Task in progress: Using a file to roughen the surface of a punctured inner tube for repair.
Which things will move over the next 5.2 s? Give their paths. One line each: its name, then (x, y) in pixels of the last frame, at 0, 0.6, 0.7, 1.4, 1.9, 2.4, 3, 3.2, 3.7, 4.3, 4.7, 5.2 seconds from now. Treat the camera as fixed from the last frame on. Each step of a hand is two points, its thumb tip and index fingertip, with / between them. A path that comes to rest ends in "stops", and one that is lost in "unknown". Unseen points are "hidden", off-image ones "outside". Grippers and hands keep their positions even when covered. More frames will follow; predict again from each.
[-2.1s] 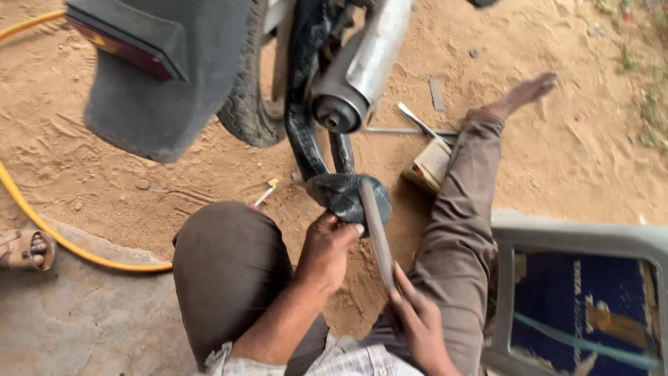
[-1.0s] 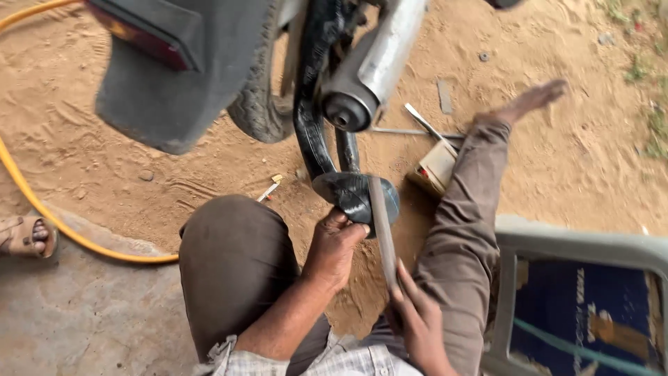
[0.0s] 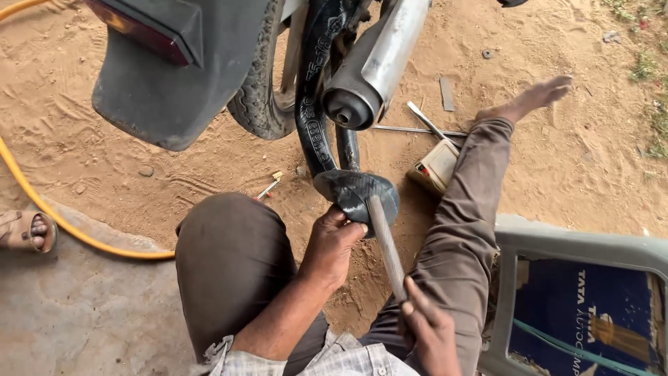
metal hand file: (389, 254) (398, 255) (392, 213) (393, 161) (392, 175) (389, 198) (386, 181) (399, 193) (389, 169) (393, 177) (392, 162) (385, 185)
left hand: (364, 229)/(366, 211) (375, 229)/(378, 213) (377, 231)/(381, 217) (371, 235)/(379, 219) (374, 237)/(383, 221) (370, 232)/(379, 216) (371, 234)/(380, 217) (374, 232)/(379, 215) (367, 229)/(370, 211) (366, 228)/(369, 210) (377, 231)/(380, 219) (372, 233)/(378, 215)
right hand: (406, 300)/(407, 271) (411, 297)/(413, 270) (403, 273)/(407, 246) (396, 231)/(403, 204) (398, 243)/(404, 215) (397, 257)/(402, 229) (394, 245)/(398, 218) (408, 251)/(411, 223) (400, 237)/(403, 208) (405, 248)/(408, 219) (398, 234)/(403, 204) (395, 251)/(398, 222)

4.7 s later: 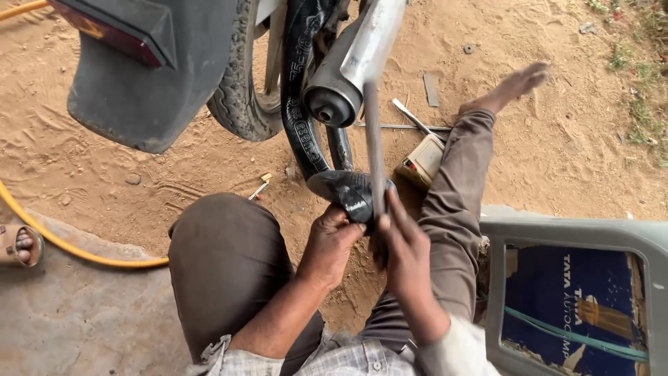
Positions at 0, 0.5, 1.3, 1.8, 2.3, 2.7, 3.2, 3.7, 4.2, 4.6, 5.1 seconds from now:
metal hand file: (376, 157) (371, 180) (387, 193) (385, 160) (376, 152) (376, 202) (379, 234) (376, 247) (388, 237) (372, 159) (369, 151)
left hand: (365, 226)/(367, 214) (360, 228)/(364, 210) (355, 221)/(359, 203) (356, 226)/(363, 210) (356, 230)/(364, 213) (358, 229)/(362, 213) (356, 229)/(363, 213) (351, 225)/(351, 216) (356, 223)/(357, 210) stops
right hand: (385, 227)/(390, 198) (384, 245)/(386, 216) (400, 251)/(401, 223) (392, 228)/(397, 199) (385, 225)/(389, 198) (388, 259)/(389, 232) (396, 286)/(397, 259) (399, 295)/(397, 268) (407, 286)/(406, 258) (387, 231)/(388, 202) (384, 227)/(385, 200)

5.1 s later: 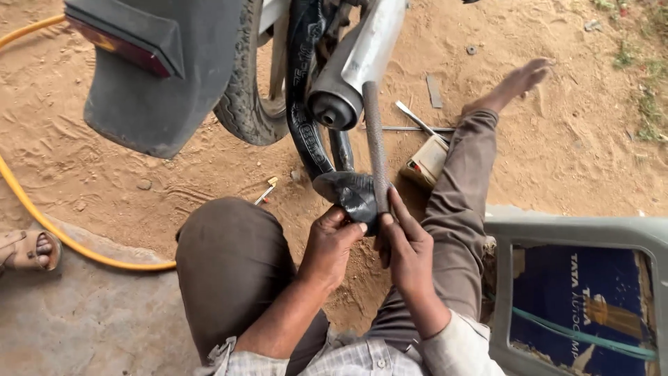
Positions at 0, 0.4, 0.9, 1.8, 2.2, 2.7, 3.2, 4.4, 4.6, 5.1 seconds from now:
metal hand file: (377, 154) (373, 201) (377, 228) (387, 216) (384, 153) (380, 158) (373, 178) (377, 157) (388, 234) (388, 209)
right hand: (389, 229)/(391, 202) (388, 265)/(389, 235) (394, 283)/(392, 256) (404, 270)/(405, 241) (390, 228)/(394, 201) (387, 229)/(391, 201) (384, 245)/(387, 217) (385, 223)/(389, 196) (403, 282)/(405, 254) (402, 265)/(405, 237)

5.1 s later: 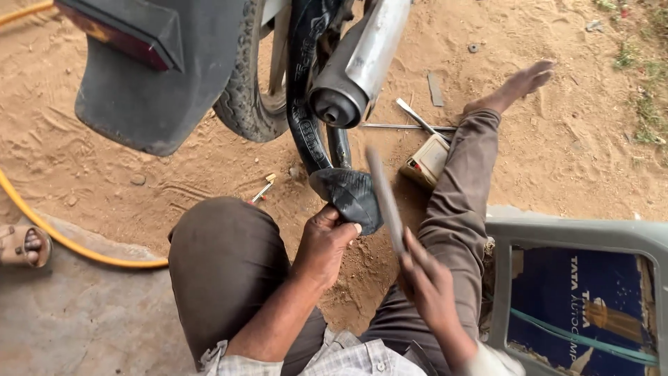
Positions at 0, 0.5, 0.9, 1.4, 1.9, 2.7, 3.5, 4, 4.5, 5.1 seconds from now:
metal hand file: (387, 205) (394, 169) (375, 162) (375, 193) (375, 222) (397, 161) (383, 247) (381, 235) (387, 206) (387, 229)
right hand: (403, 261)/(404, 233) (401, 239)/(403, 212) (385, 230)/(388, 202) (388, 252)/(389, 225) (390, 278)/(391, 251) (399, 233)/(404, 204) (400, 291)/(400, 263) (400, 281)/(400, 254) (406, 261)/(403, 232) (406, 282)/(403, 254)

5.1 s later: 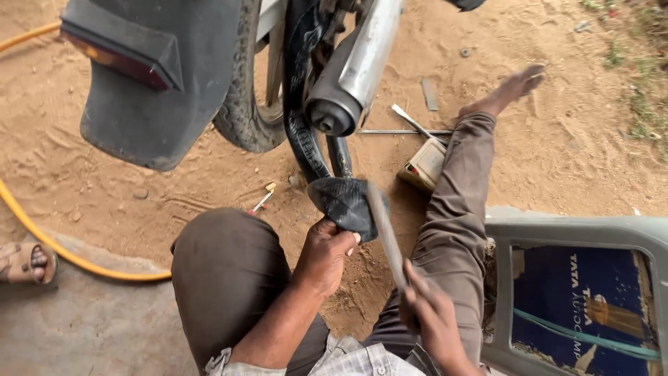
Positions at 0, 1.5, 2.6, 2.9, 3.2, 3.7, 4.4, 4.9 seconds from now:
metal hand file: (388, 238) (381, 168) (372, 166) (388, 258) (383, 166) (379, 176) (384, 183) (388, 164)
left hand: (357, 237)/(360, 228) (363, 239)/(371, 228) (363, 238)/(365, 224) (361, 236)/(362, 223) (366, 242)/(372, 229) (366, 242)/(374, 228) (363, 239)/(369, 223) (366, 244)/(375, 230)
right hand: (408, 290)/(405, 262) (391, 234)/(394, 207) (383, 235)/(387, 207) (405, 305)/(405, 278) (392, 236)/(395, 209) (388, 241)/(391, 214) (395, 248)/(398, 220) (394, 233)/(397, 206)

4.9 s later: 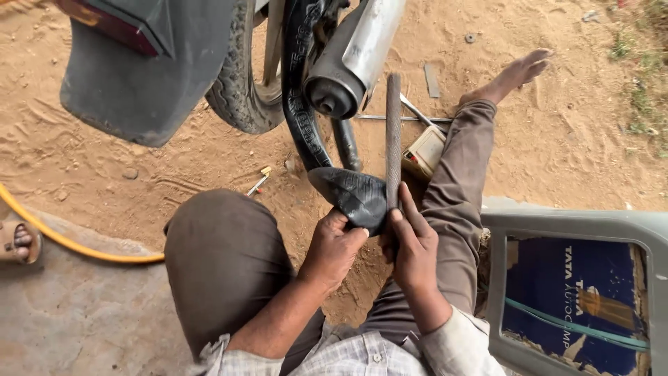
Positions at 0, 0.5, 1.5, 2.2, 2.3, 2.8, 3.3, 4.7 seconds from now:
metal hand file: (394, 148) (379, 164) (384, 225) (375, 167) (387, 155) (377, 157) (366, 172) (400, 139)
black rubber inner tube: (345, 190) (344, 190) (341, 185) (340, 193) (340, 191) (344, 192) (339, 185) (330, 186)
left hand: (366, 230)/(377, 216) (364, 228)/(373, 214) (364, 227)/(370, 214) (361, 230)/(372, 220) (361, 230)/(372, 217) (366, 228)/(371, 212) (361, 221)/(364, 206) (339, 221)/(340, 201)
right hand: (396, 221)/(400, 193) (389, 230)/(392, 203) (397, 276)/(397, 249) (388, 234)/(391, 205) (393, 223)/(397, 195) (388, 228)/(392, 199) (379, 235)/(380, 206) (389, 211)/(399, 186)

